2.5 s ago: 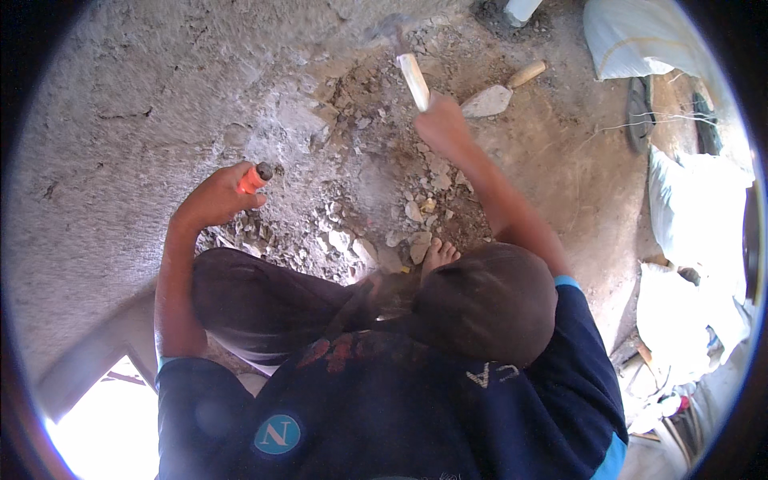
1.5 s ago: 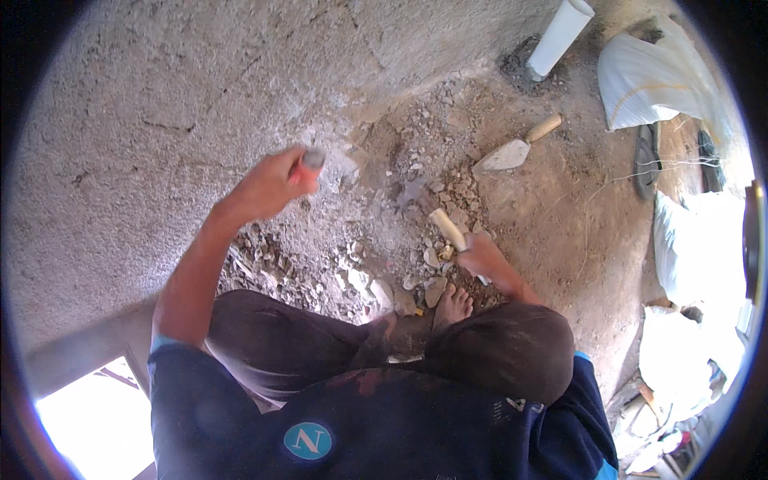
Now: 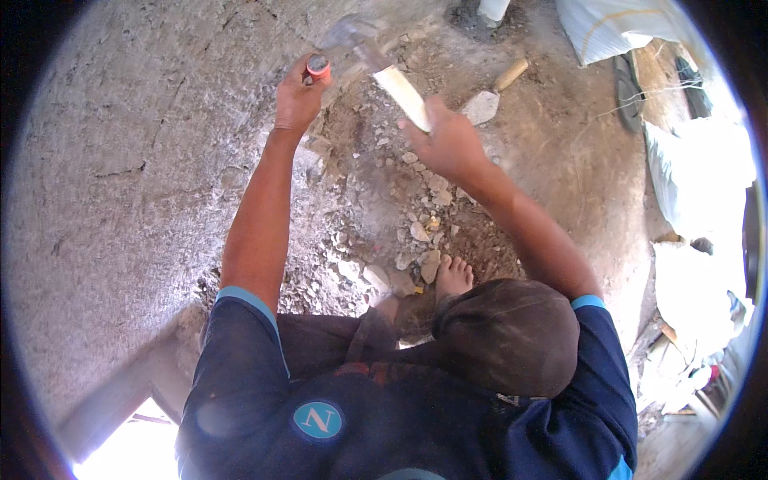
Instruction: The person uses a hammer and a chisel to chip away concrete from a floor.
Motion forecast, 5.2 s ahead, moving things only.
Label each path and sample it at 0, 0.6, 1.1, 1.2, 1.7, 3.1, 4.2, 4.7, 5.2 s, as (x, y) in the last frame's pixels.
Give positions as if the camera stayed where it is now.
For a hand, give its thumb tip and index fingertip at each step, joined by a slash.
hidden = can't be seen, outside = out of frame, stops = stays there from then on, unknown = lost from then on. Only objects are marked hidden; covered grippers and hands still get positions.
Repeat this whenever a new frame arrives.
claw hammer with pale wooden handle: (394, 83) (385, 97) (391, 94) (400, 60) (407, 23) (491, 49) (462, 73) (455, 113) (370, 152)
chisel with orange grip: (319, 76) (324, 77) (326, 73) (321, 73) (321, 75) (321, 89) (348, 100) (362, 172) (256, 230)
left hand: (328, 77)/(317, 59) (339, 77)/(327, 65) (337, 70)/(324, 65) (332, 73)/(320, 69) (335, 78)/(322, 71) (330, 91)/(312, 84) (355, 102)/(341, 92) (362, 171)/(365, 152) (263, 227)/(261, 190)
right hand: (403, 127)/(426, 120) (411, 135)/(424, 125) (421, 121)/(430, 104) (423, 107)/(433, 88) (420, 93)/(434, 76) (473, 111)/(478, 108) (457, 128)/(463, 125) (456, 155)/(459, 152) (396, 182)/(395, 177)

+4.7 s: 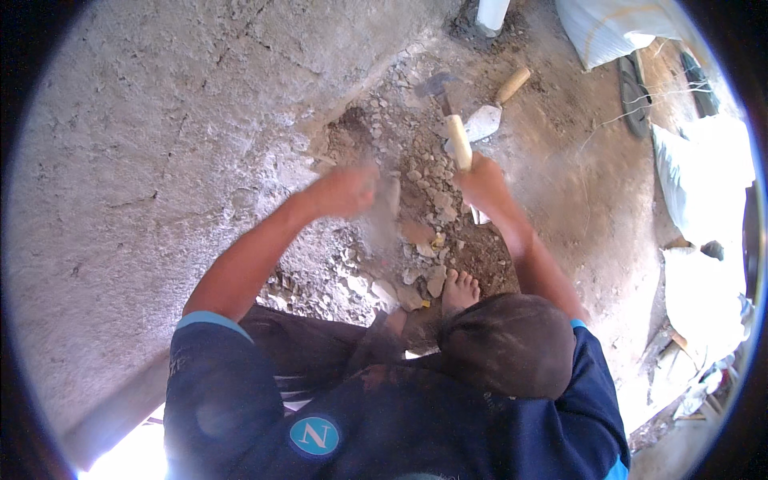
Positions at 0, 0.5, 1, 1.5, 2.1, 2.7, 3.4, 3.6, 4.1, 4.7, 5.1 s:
claw hammer with pale wooden handle: (456, 130) (374, 170) (382, 116) (410, 230) (418, 194) (382, 118) (348, 130) (344, 121) (339, 110) (387, 75) (375, 110)
chisel with orange grip: (366, 192) (266, 251) (259, 231) (252, 194) (258, 137) (259, 119) (272, 117) (276, 115) (268, 114) (288, 121) (288, 112)
left hand: (365, 192)/(369, 172) (271, 248)/(268, 213) (261, 220)/(255, 185) (249, 195)/(233, 179) (258, 142)/(240, 124) (272, 120)/(249, 109) (289, 115)/(272, 106) (291, 112)/(273, 104) (285, 115)/(269, 107) (301, 119)/(284, 107) (300, 111)/(285, 103)
right hand: (458, 172)/(461, 168) (400, 199)/(400, 194) (392, 165)/(396, 167) (439, 251)/(438, 243) (446, 230)/(448, 222) (396, 168)/(428, 157) (374, 164)/(400, 150) (380, 153)/(397, 137) (375, 147)/(382, 127) (401, 134)/(424, 122) (385, 158)/(407, 143)

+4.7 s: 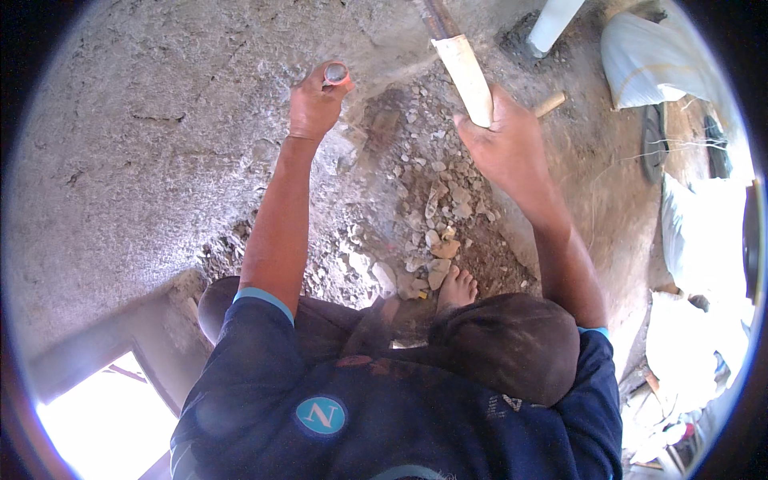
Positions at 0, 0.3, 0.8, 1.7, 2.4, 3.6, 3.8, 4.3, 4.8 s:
claw hammer with pale wooden handle: (460, 60) (436, 89) (408, 101) (405, 98) (485, 35) (480, 1) (394, 87) (412, 17) outside
right hand: (460, 115)/(480, 111) (436, 134)/(457, 127) (430, 133)/(439, 117) (431, 131)/(436, 117) (425, 95)/(439, 78) (416, 90)/(425, 72) (427, 119)/(433, 99) (428, 89)/(433, 73) (441, 53)/(449, 50)

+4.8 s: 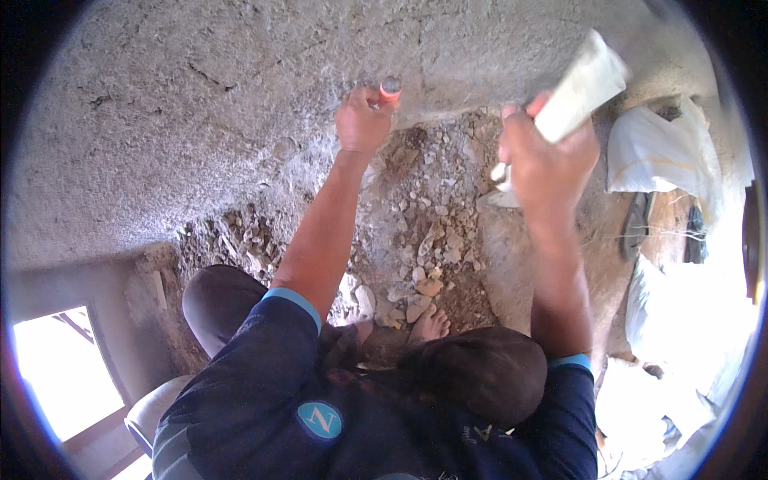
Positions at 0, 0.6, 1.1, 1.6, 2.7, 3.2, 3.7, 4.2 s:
claw hammer with pale wooden handle: (586, 82) (441, 131) (492, 80) (580, 61) (461, 86) (584, 70) (523, 139) (451, 133)
left hand: (393, 104)/(375, 103) (394, 104)/(377, 108) (391, 104)/(375, 110) (391, 108)/(375, 111) (392, 108)/(377, 111) (393, 108)/(378, 115) (397, 108)/(385, 117) (404, 107)/(387, 115)
right hand: (497, 122)/(504, 122) (465, 161)/(474, 146) (486, 139)/(499, 125) (490, 116)/(497, 104) (475, 141)/(486, 124) (495, 124)/(507, 112) (482, 152)/(490, 140) (474, 165)/(481, 151)

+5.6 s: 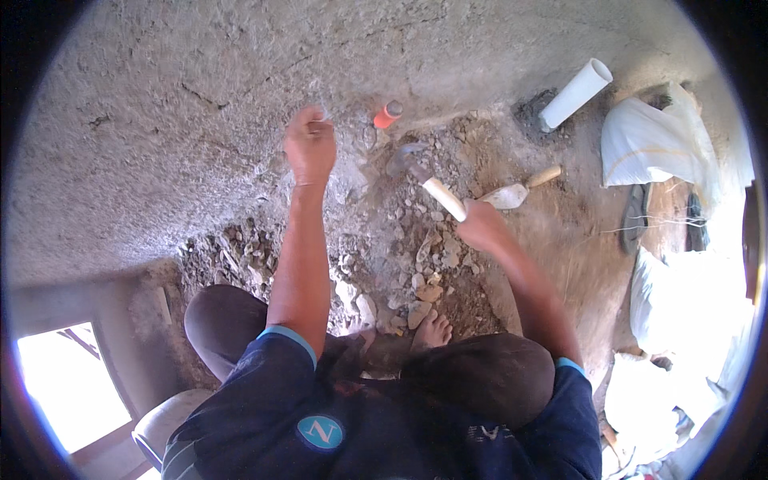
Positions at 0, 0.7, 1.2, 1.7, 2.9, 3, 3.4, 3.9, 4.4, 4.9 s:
claw hammer with pale wooden handle: (438, 192) (480, 192) (468, 198) (422, 163) (459, 216) stops
chisel with orange grip: (384, 119) (386, 161) (387, 188) (392, 204) (324, 140) (342, 125) (371, 125) (382, 128) (412, 157) (413, 154)
left hand: (336, 119)/(321, 108) (398, 159)/(393, 148) (380, 188)/(377, 175) (398, 209)/(391, 197) (320, 128)/(318, 131) (348, 120)/(338, 120) (380, 128)/(365, 108) (386, 135)/(383, 116) (415, 165)/(413, 146) (417, 163)/(414, 144)
right hand: (462, 221)/(466, 212) (487, 234)/(491, 232) (474, 236)/(475, 239) (448, 202)/(452, 192) (467, 247)/(471, 246) (466, 248)/(471, 249) (468, 251)/(470, 256) (464, 249)/(468, 255) (465, 250)/(467, 256) (466, 246)/(470, 250)

